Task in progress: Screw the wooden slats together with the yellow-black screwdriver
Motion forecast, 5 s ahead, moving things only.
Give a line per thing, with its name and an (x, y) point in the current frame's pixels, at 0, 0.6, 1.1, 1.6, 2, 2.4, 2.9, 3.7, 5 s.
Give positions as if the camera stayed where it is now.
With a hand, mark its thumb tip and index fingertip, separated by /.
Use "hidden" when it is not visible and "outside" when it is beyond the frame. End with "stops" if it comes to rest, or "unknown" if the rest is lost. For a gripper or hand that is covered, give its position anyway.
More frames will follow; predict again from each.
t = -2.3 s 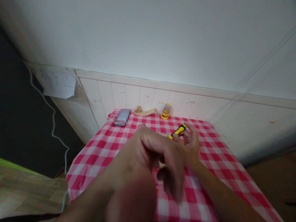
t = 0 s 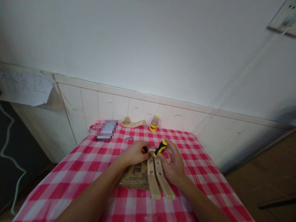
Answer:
yellow-black screwdriver: (160, 149) (159, 148) (159, 149) (159, 149) (159, 150) (162, 155) (162, 157) (160, 158) (161, 149)
right hand: (160, 152)/(164, 138) (160, 151)/(162, 137) (159, 152)/(161, 138) (158, 153)/(162, 140) (157, 153)/(164, 140) (160, 157)/(167, 143) (161, 160)/(166, 145) (158, 162)/(162, 148) (159, 152)/(164, 138)

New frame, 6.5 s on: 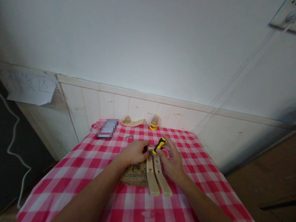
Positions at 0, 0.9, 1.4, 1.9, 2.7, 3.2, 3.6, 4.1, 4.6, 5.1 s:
right hand: (158, 148)/(162, 135) (158, 148)/(164, 137) (158, 148)/(162, 138) (160, 148)/(163, 137) (157, 151)/(162, 139) (160, 150)/(165, 138) (159, 150)/(164, 137) (160, 151)/(162, 137) (158, 151)/(160, 138) (159, 152)/(165, 140)

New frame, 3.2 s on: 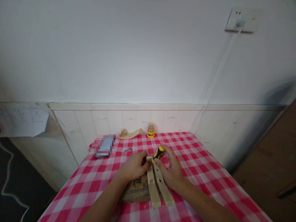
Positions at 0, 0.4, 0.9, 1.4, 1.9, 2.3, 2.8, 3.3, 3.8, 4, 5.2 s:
yellow-black screwdriver: (158, 154) (156, 154) (155, 155) (154, 156) (158, 157) (156, 162) (154, 164) (156, 162) (158, 155) stops
right hand: (158, 158)/(160, 144) (157, 158)/(158, 144) (157, 158)/(156, 145) (156, 160)/(155, 146) (157, 160)/(160, 147) (156, 165)/(158, 150) (156, 167)/(154, 151) (155, 165)/(156, 150) (157, 158)/(160, 145) stops

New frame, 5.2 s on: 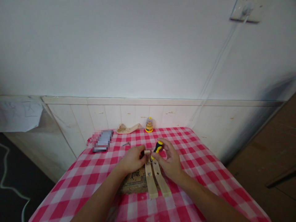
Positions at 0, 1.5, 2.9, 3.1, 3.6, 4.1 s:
yellow-black screwdriver: (157, 150) (154, 157) (156, 148) (156, 148) (152, 151) (153, 151)
right hand: (154, 152)/(157, 140) (150, 160)/(153, 145) (155, 150)/(157, 136) (155, 150)/(157, 136) (155, 153)/(153, 139) (151, 154)/(152, 142)

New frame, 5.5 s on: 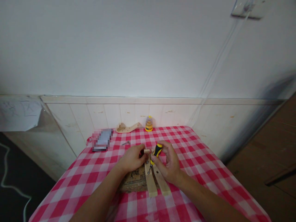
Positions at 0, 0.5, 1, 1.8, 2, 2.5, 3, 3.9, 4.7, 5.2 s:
yellow-black screwdriver: (156, 154) (155, 154) (154, 155) (155, 156) (156, 156) (155, 148) (153, 148) (154, 149) (154, 150) (157, 150)
right hand: (154, 155)/(157, 142) (153, 157)/(155, 144) (154, 159)/(155, 144) (150, 159)/(155, 147) (151, 157)/(157, 145) (151, 151)/(156, 138) (150, 151)/(152, 139) (154, 152)/(155, 141) (153, 151)/(155, 142) (156, 152)/(160, 141)

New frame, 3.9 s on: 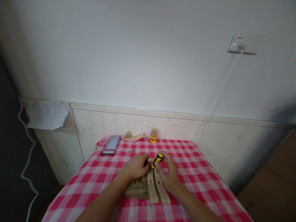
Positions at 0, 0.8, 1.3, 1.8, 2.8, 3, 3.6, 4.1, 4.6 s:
right hand: (157, 162)/(158, 152) (156, 162)/(159, 153) (159, 163)/(163, 153) (157, 167)/(159, 155) (154, 167)/(158, 156) (154, 166)/(158, 155) (157, 160)/(161, 150) stops

